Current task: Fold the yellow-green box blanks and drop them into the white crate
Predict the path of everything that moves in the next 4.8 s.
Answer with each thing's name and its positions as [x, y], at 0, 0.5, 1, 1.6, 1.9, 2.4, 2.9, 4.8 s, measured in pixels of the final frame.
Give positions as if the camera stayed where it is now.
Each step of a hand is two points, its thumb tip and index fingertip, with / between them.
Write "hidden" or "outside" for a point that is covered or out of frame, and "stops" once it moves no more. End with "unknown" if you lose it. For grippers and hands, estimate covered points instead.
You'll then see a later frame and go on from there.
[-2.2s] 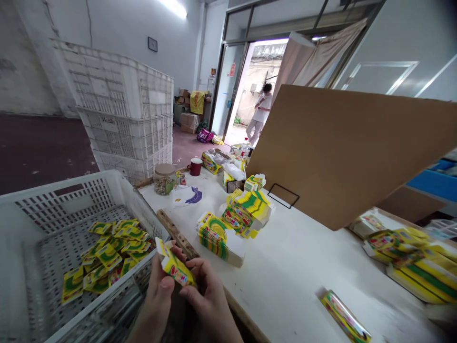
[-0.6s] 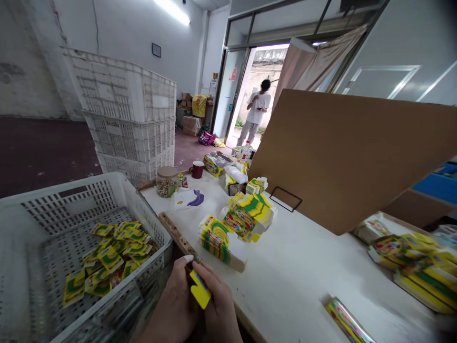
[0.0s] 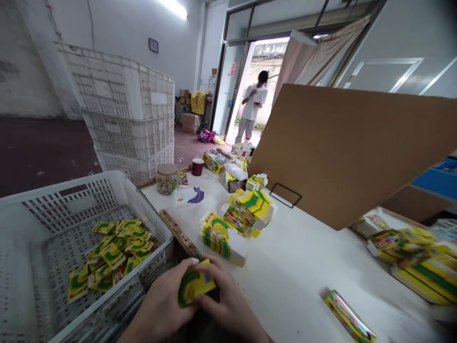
yellow-green crayon box: [225, 234] [222, 229] [202, 236] [184, 263] [198, 261] [205, 284] [195, 280] hidden
yellow-green crayon box: hidden hidden hidden [225, 232] [225, 232] [225, 232] [225, 232] [183, 267]
left hand: [194, 302]/[198, 267] [175, 263]/[163, 244] [185, 279]/[189, 249] [182, 260]/[182, 256] [181, 288]/[171, 240] [201, 299]/[198, 266] unknown
right hand: [198, 302]/[194, 270] [224, 237]/[227, 233] [206, 254]/[217, 252] [193, 275]/[199, 275] [210, 269]/[199, 269] [214, 265]/[202, 260] [199, 289]/[191, 264] [187, 287]/[194, 274]

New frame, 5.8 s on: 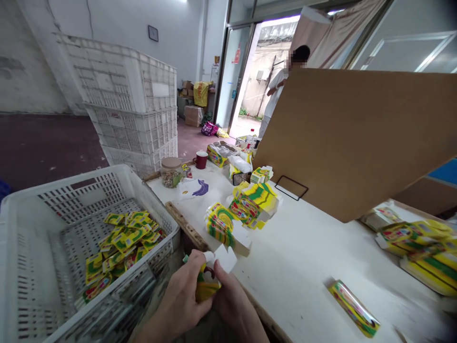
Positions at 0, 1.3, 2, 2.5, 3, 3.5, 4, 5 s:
yellow-green crayon box: [209, 277] [139, 237] hidden hidden hidden hidden hidden hidden
yellow-green crayon box: [230, 225] [224, 219] [223, 216] [174, 255] [203, 254] [210, 268] [195, 271] hidden
left hand: [206, 289]/[209, 262] [165, 242]/[133, 228] [195, 263]/[188, 245] [171, 249]/[178, 245] [195, 274]/[183, 231] [210, 284]/[204, 250] unknown
right hand: [216, 262]/[195, 257] [225, 231]/[229, 224] [227, 232]/[231, 227] [176, 289]/[190, 268] [217, 257]/[208, 257] [218, 254]/[202, 252] [200, 280]/[194, 249] [230, 228]/[233, 224]

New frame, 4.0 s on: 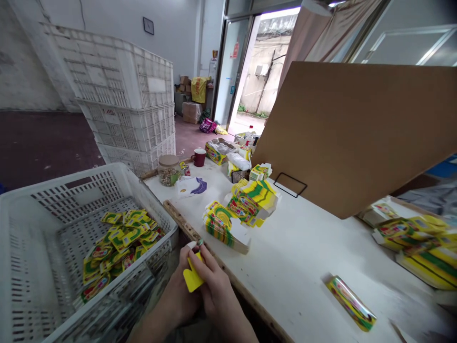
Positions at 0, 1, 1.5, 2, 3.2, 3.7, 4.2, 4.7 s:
yellow-green crayon box: [228, 223] [223, 217] [211, 223] [187, 253] [202, 266] [197, 261] [210, 264] [213, 268]
right hand: [199, 279]/[193, 248] [229, 226]/[233, 222] [214, 243]/[221, 241] [195, 264]/[195, 259] [199, 274]/[203, 241] [203, 268]/[199, 245] [223, 246]/[212, 237] [224, 246]/[209, 241]

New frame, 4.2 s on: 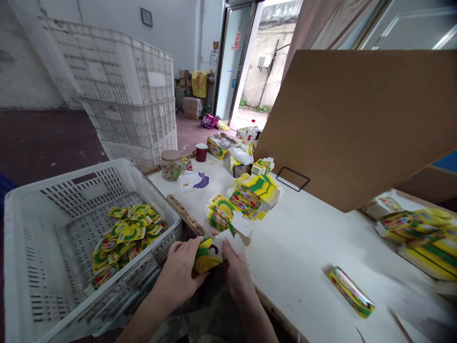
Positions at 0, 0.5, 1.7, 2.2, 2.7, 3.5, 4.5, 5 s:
yellow-green crayon box: [212, 252] [214, 257] [200, 256] [203, 256] [146, 224] hidden hidden hidden
yellow-green crayon box: [230, 215] [230, 215] [230, 215] [230, 215] [224, 209] [175, 246] [207, 260] [200, 252]
left hand: [205, 270]/[205, 243] [207, 275]/[210, 245] [198, 269]/[199, 244] [198, 269]/[199, 243] [171, 231]/[139, 217] [165, 236]/[178, 238] [204, 270]/[199, 242] [197, 264]/[195, 242]
right hand: [225, 236]/[215, 229] [226, 237]/[211, 233] [211, 266]/[202, 248] [210, 260]/[204, 244] [229, 218]/[232, 215] [177, 277]/[188, 247] [207, 250]/[199, 241] [206, 256]/[201, 234]

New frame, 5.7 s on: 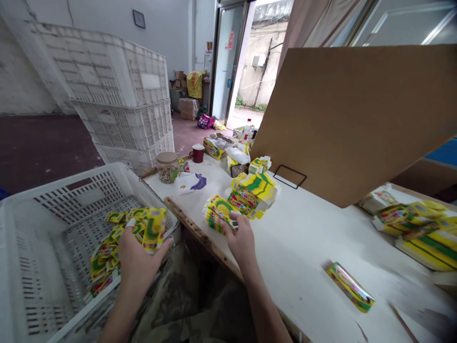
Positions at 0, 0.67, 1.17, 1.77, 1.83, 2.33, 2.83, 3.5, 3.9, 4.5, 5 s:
yellow-green crayon box: [224, 212] [193, 234] [178, 252] [186, 244] [187, 242] [194, 249] [204, 260] [200, 263] [194, 262] [149, 224] hidden
yellow-green crayon box: hidden [227, 215] [227, 215] [227, 215] [227, 215] [227, 215] [227, 215] [227, 215] [227, 215] [222, 210] [194, 229]
left hand: [173, 237]/[145, 223] [184, 256]/[187, 230] [182, 242]/[178, 240] [178, 234]/[181, 240] [170, 233]/[177, 233] [199, 265]/[193, 247] [203, 274]/[198, 245] unknown
right hand: [222, 226]/[226, 218] [204, 251]/[211, 243] [183, 273]/[189, 261] [191, 255]/[194, 255] [196, 252]/[197, 252] [206, 253]/[216, 224] [213, 248]/[198, 239] [202, 265]/[195, 236] [200, 275]/[191, 258] [226, 221]/[231, 216] [204, 250]/[212, 240]

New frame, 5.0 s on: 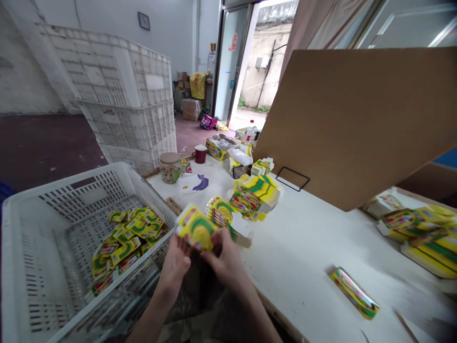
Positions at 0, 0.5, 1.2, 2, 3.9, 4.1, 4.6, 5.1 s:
yellow-green crayon box: [196, 230] [191, 249] [206, 252] [202, 261] hidden hidden hidden hidden
yellow-green crayon box: [230, 216] [230, 216] [230, 216] [230, 216] [182, 242] [191, 246] [204, 245] [212, 260]
left hand: [187, 251]/[187, 230] [180, 243]/[180, 239] [204, 267]/[197, 239] [203, 268]/[197, 241] [175, 239]/[186, 239] [188, 241]/[185, 243] [200, 267]/[191, 230] [211, 275]/[206, 245]
right hand: [205, 251]/[214, 241] [201, 257]/[200, 254] [217, 249]/[221, 226] [206, 264]/[198, 238] [188, 265]/[200, 251] [202, 254]/[200, 249] [207, 260]/[195, 260] [208, 254]/[205, 235]

